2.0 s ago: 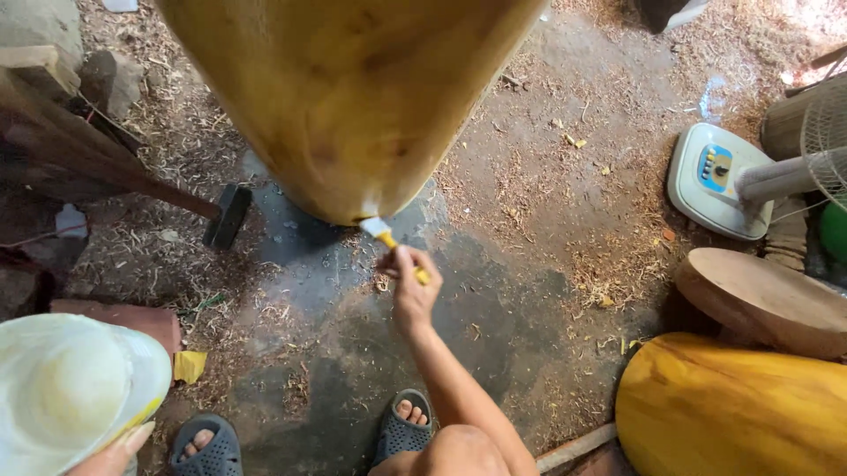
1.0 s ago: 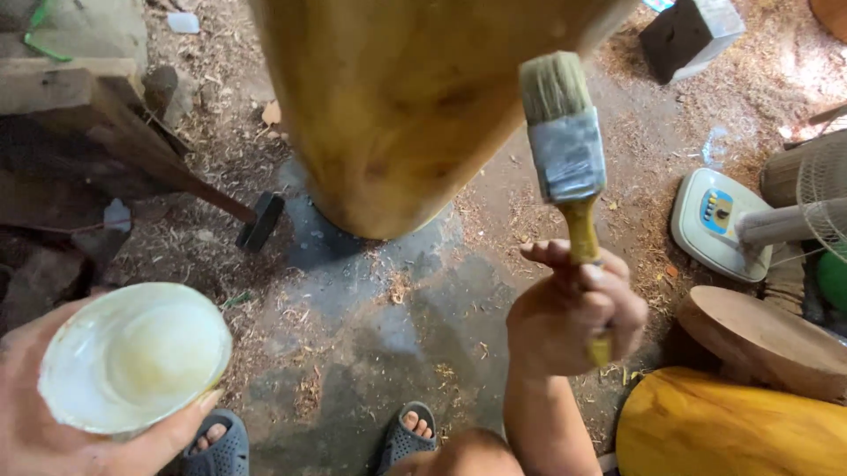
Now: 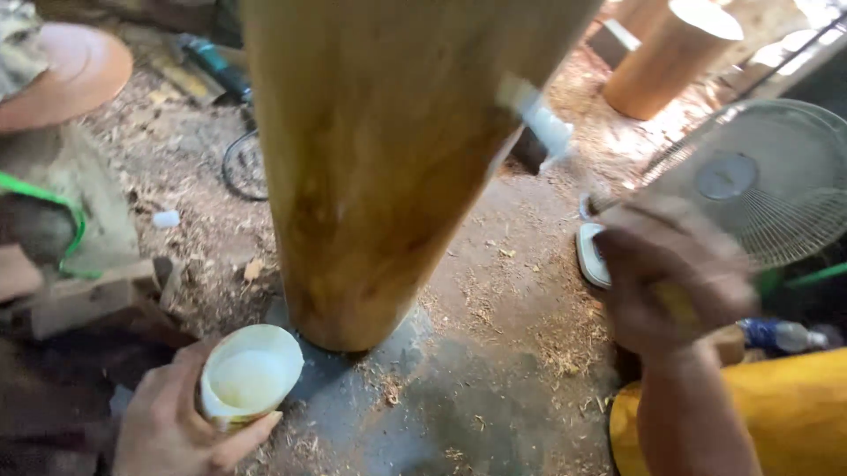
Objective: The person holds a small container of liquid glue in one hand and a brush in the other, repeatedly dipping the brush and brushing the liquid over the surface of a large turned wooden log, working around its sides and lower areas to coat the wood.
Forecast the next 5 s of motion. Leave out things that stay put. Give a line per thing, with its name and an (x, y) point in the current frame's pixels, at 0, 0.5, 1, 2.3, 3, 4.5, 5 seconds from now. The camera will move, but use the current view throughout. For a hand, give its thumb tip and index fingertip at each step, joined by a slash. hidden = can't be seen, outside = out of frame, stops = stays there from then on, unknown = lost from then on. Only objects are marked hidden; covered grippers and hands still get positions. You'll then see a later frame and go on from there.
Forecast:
white plastic glue cup with yellow 502 label: (250, 377) (376, 303) (509, 226) outside (560, 139) (602, 262) (558, 288)
paintbrush with yellow handle: (582, 178) (537, 246) outside outside outside outside (677, 157)
right hand: (603, 225)/(608, 226) (543, 276)/(546, 262) outside outside outside outside (702, 182)/(690, 174)

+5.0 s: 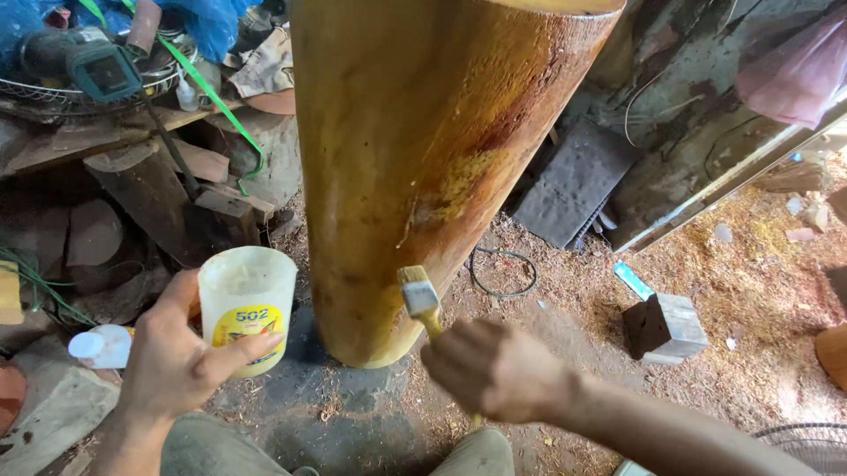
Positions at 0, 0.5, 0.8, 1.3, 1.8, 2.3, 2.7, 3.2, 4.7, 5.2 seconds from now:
white plastic glue cup with yellow 502 label: (247, 309) (249, 308) (248, 313) (325, 333) (426, 378) (431, 358) (385, 359) (449, 394) (562, 241) (493, 313)
paintbrush with yellow handle: (434, 331) (429, 278) (431, 297) (449, 354) (466, 367) (643, 215) (648, 231) (585, 301) (764, 80) (767, 79)
left hand: (267, 334)/(239, 280) (270, 331)/(245, 279) (269, 337)/(245, 291) (332, 369)/(316, 300) (423, 410)/(439, 338) (434, 397)/(416, 313) (428, 371)/(383, 322) (484, 402)/(417, 376) (600, 257)/(523, 223) (522, 323)/(474, 269)
right hand: (439, 362)/(437, 350) (445, 304)/(427, 294) (444, 324)/(431, 311) (451, 386)/(445, 375) (462, 390)/(452, 370) (655, 239)/(651, 227) (666, 261)/(663, 249) (609, 317)/(599, 313) (789, 79)/(782, 75) (793, 77)/(787, 79)

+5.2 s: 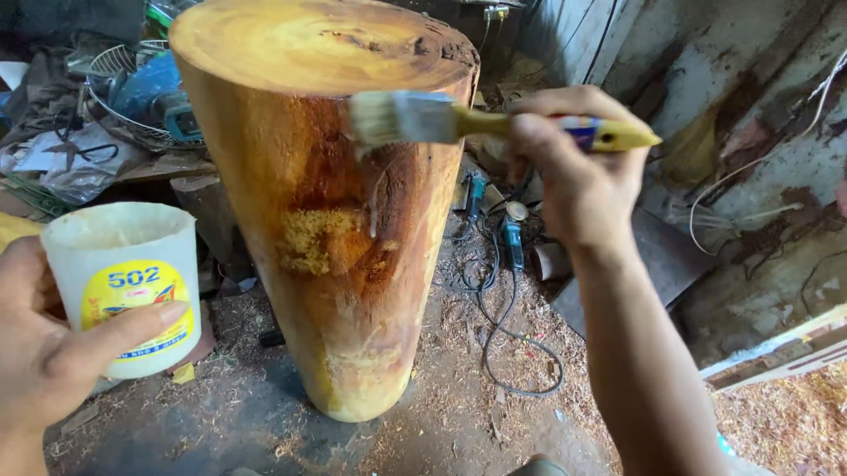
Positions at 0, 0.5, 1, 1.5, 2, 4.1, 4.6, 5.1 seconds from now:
white plastic glue cup with yellow 502 label: (128, 288) (117, 310) (116, 331) (149, 341) (154, 363) hidden hidden (449, 356)
paintbrush with yellow handle: (500, 126) (462, 216) (554, 149) (455, 295) (432, 292) (439, 323) (487, 324) (602, 112)
left hand: (166, 310)/(144, 251) (148, 343)/(147, 299) (148, 362)/(146, 328) (183, 373)/(178, 332) (185, 398)/(173, 348) unknown
right hand: (531, 125)/(533, 127) (476, 235)/(465, 235) (584, 173)/(586, 164) (473, 307)/(457, 302) (443, 325)/(430, 320) (456, 372)/(446, 351) (493, 335)/(483, 329) (614, 120)/(606, 106)

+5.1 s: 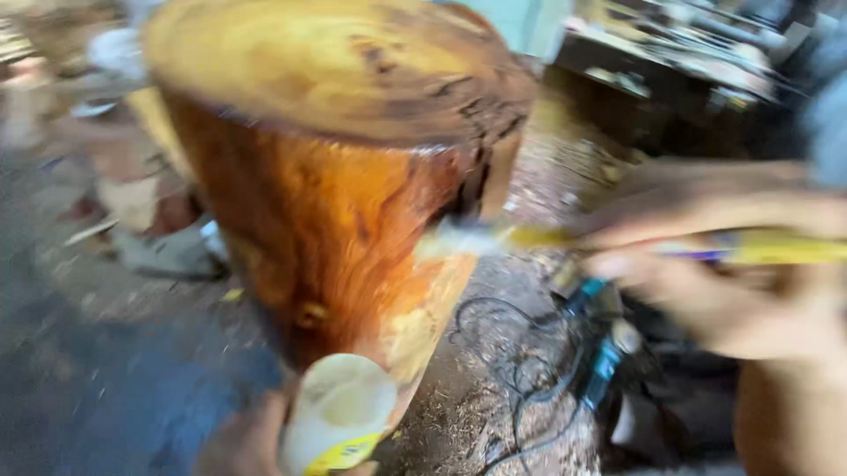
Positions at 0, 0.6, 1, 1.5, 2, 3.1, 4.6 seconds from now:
white plastic glue cup with yellow 502 label: (339, 414) (262, 465) (245, 460) (225, 436) (240, 447) (256, 459) (135, 430)
paintbrush with yellow handle: (582, 241) (627, 219) (379, 431) (443, 355) (438, 342) (419, 364) (464, 369)
left hand: (353, 469)/(294, 387) outside/(228, 442) outside/(215, 428) (250, 461)/(210, 407) outside/(223, 423) outside/(237, 435) (178, 451)/(113, 389)
right hand: (598, 262)/(593, 235) (652, 249)/(657, 241) outside/(396, 472) (433, 410)/(429, 412) (478, 382)/(497, 398) (440, 395)/(449, 403) (481, 383)/(486, 406)

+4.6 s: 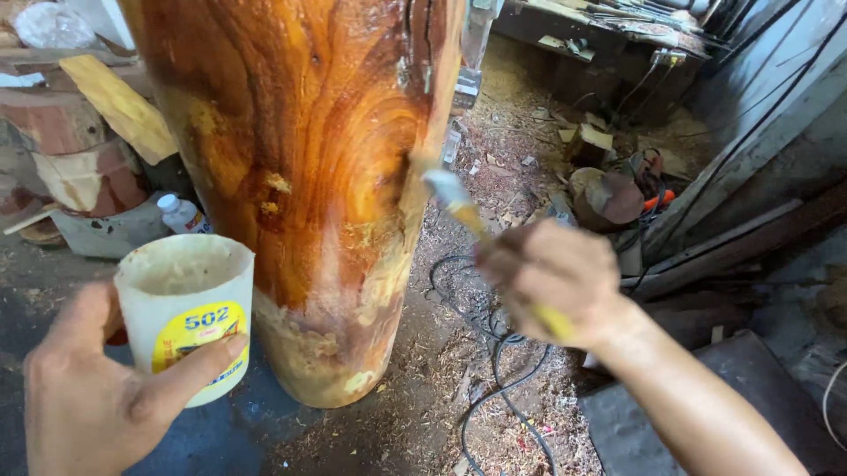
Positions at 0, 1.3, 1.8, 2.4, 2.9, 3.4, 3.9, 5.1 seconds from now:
white plastic glue cup with yellow 502 label: (189, 317) (268, 401) (275, 403) (303, 414) (354, 399) (367, 350) (263, 415) (235, 431)
paintbrush with yellow handle: (479, 231) (385, 394) (461, 295) (576, 204) (432, 378) (418, 296) (407, 355) (415, 350)
left hand: (229, 335)/(165, 285) (292, 422)/(245, 381) (300, 425)/(255, 386) (325, 438)/(286, 391) (370, 425)/(334, 372) (389, 377)/(339, 351) (296, 437)/(235, 406) (271, 453)/(214, 425)
right hand: (493, 242)/(498, 256) (398, 404)/(396, 408) (472, 326)/(475, 322) (555, 243)/(552, 254) (445, 397)/(438, 391) (430, 307)/(421, 306) (438, 376)/(419, 379) (431, 368)/(425, 369)

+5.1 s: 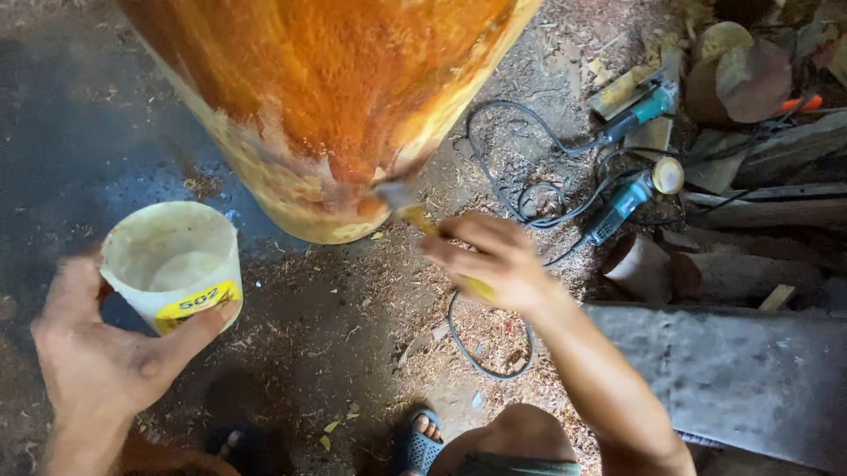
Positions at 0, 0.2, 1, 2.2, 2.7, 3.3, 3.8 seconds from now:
white plastic glue cup with yellow 502 label: (175, 268) (157, 272) (156, 276) (161, 240) (210, 235) (272, 210) (186, 172)
paintbrush with yellow handle: (426, 229) (505, 238) (575, 152) (331, 263) (322, 288) (256, 221) (250, 205)
left hand: (221, 304)/(145, 254) (207, 303)/(126, 260) (205, 310)/(127, 259) (190, 278)/(119, 211) (209, 279)/(179, 207) (268, 254)/(241, 181) (195, 217)/(160, 156)
right hand: (439, 254)/(432, 255) (483, 288)/(491, 277) (543, 209)/(560, 202) (349, 287)/(340, 281) (333, 307)/(324, 302) (256, 233)/(240, 220) (277, 230)/(253, 218)

